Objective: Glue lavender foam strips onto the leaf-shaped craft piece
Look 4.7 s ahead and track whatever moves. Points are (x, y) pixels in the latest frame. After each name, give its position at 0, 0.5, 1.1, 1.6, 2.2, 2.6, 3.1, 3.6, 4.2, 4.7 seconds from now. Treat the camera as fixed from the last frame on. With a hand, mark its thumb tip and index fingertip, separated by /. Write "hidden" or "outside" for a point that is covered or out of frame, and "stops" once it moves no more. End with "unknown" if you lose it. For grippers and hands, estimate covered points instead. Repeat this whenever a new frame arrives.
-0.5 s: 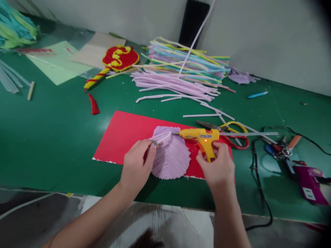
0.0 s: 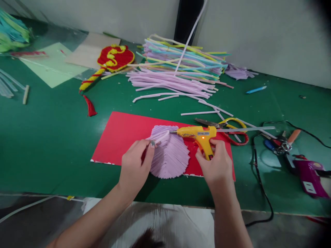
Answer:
yellow hot glue gun: (202, 135) (202, 135) (204, 136) (207, 139) (210, 143) (213, 145) (217, 149) (240, 148) stops
left hand: (152, 145)/(155, 147) (152, 145)/(155, 148) (153, 145)/(155, 148) (154, 147)/(156, 148) (154, 147)/(156, 148) (154, 147)/(156, 148) (155, 146)/(156, 148) (156, 149)/(159, 148) (172, 152)/(174, 139) (169, 153)/(171, 137)
right hand: (199, 148)/(207, 143) (200, 149)/(206, 142) (202, 151)/(208, 145) (206, 155)/(211, 148) (211, 158)/(215, 151) (213, 159)/(218, 153) (216, 162)/(221, 157) (228, 158)/(244, 155) (199, 153)/(200, 148) (188, 150)/(184, 146)

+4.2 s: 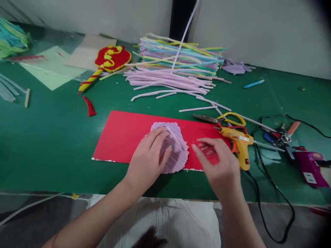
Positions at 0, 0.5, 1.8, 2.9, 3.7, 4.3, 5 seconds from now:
right hand: (197, 147)/(198, 142) (187, 145)/(182, 141) (187, 149)/(182, 138) (183, 151)/(182, 140) stops

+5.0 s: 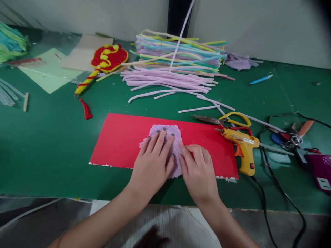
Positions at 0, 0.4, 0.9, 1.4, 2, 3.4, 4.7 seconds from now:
left hand: (172, 155)/(173, 137) (172, 153)/(173, 137) (172, 154)/(171, 137) (171, 154)/(172, 137) (172, 155)/(172, 136) (173, 155)/(174, 137) (172, 156)/(177, 143)
right hand: (181, 156)/(180, 144) (181, 156)/(180, 144) (181, 156)/(180, 144) (182, 155)/(180, 143) (181, 156)/(181, 144) (182, 155)/(182, 143) (188, 147)/(187, 145)

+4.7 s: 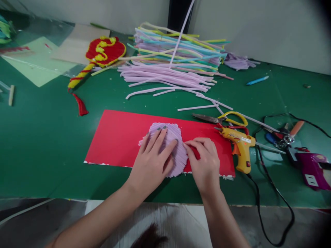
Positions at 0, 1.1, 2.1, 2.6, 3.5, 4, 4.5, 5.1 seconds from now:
right hand: (188, 146)/(186, 144) (189, 146)/(185, 143) (190, 144)/(186, 141) (190, 144)/(186, 142) (188, 147)/(185, 144) (184, 151)/(182, 141) (182, 152)/(180, 143) (185, 150)/(182, 141)

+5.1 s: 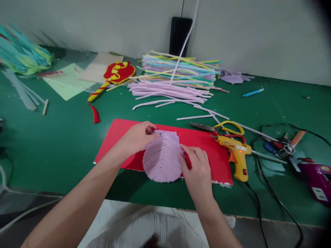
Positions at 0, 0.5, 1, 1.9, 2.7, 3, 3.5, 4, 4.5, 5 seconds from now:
lavender leaf-shaped craft piece: (163, 156) (173, 118) (173, 137) (164, 142) stops
left hand: (159, 133)/(156, 132) (158, 116)/(153, 108) (156, 149)/(158, 139) (164, 179)/(168, 158) (150, 156)/(148, 140) (151, 153)/(149, 135) (151, 154)/(147, 133) (150, 157)/(148, 137) (146, 163)/(144, 142) (130, 136)/(129, 134)
right hand: (182, 155)/(180, 147) (184, 157)/(194, 139) (184, 140)/(185, 132) (182, 161)/(177, 147) (183, 158)/(181, 147) (184, 159)/(181, 149) (181, 156)/(190, 138) (180, 160)/(188, 141) (181, 166)/(186, 149) (196, 167)/(191, 156)

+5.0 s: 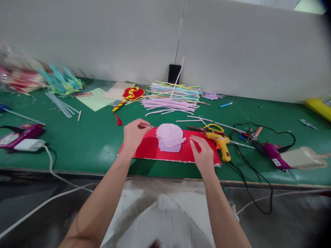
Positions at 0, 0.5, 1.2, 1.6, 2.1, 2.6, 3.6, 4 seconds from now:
left hand: (150, 127)/(149, 126) (144, 117)/(146, 114) (168, 150)/(173, 147) (168, 150)/(173, 146) (169, 150)/(173, 148) (168, 150)/(175, 145) (165, 148)/(173, 140) (153, 143)/(157, 133)
right hand: (193, 141)/(190, 137) (188, 142)/(185, 138) (180, 147)/(176, 144) (180, 147)/(176, 145) (180, 147)/(176, 145) (188, 142)/(184, 140) (191, 141)/(187, 138) (189, 142)/(188, 137)

